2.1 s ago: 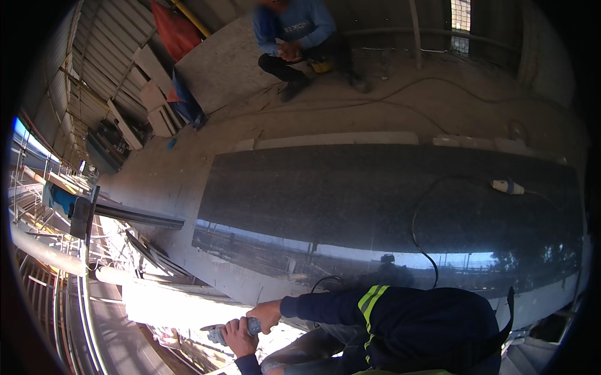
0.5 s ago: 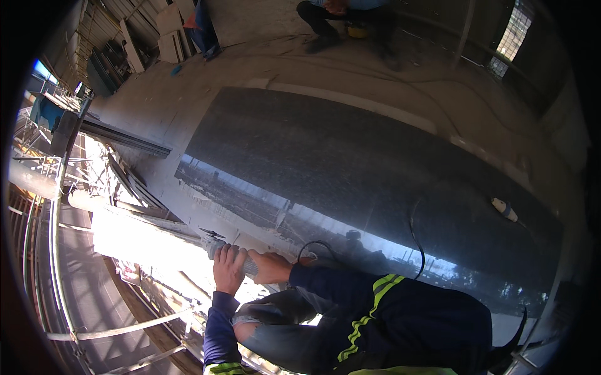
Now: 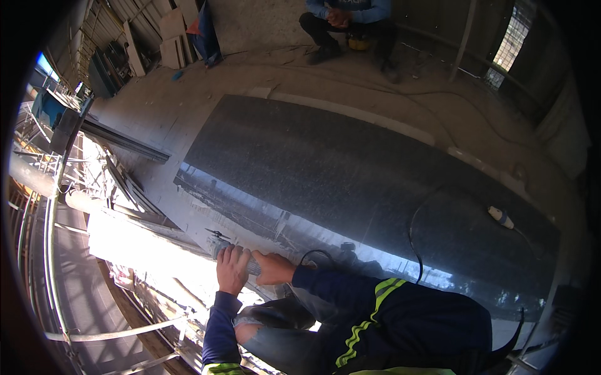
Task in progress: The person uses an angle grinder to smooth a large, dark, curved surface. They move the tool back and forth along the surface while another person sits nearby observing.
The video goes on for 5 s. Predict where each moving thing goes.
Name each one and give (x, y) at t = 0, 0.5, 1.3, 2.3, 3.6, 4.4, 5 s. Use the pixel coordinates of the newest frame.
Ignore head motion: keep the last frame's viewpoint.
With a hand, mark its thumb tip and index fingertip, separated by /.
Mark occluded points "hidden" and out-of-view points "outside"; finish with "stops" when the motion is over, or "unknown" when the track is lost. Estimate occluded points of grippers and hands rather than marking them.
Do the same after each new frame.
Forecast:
grey angle grinder: (236, 257) (237, 255) (239, 255) (246, 238) stops
left hand: (243, 262)/(246, 251) (245, 260)/(248, 248) (246, 258)/(249, 247) (250, 245)/(255, 231) (255, 240)/(256, 228) stops
right hand: (260, 278)/(255, 255) (263, 276)/(257, 251) (263, 275)/(258, 251) (265, 259)/(263, 234) (264, 254)/(263, 232) stops

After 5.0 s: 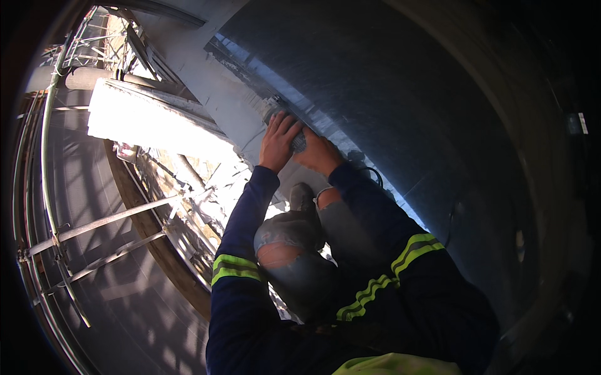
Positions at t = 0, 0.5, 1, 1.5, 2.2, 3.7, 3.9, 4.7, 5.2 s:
right hand: (298, 156)/(305, 125) (297, 159)/(305, 129) (298, 158)/(305, 131) (294, 156)/(302, 129) (300, 161)/(307, 132) (300, 163)/(306, 136) (301, 164)/(309, 140) (301, 163)/(307, 138) (298, 161)/(305, 135)

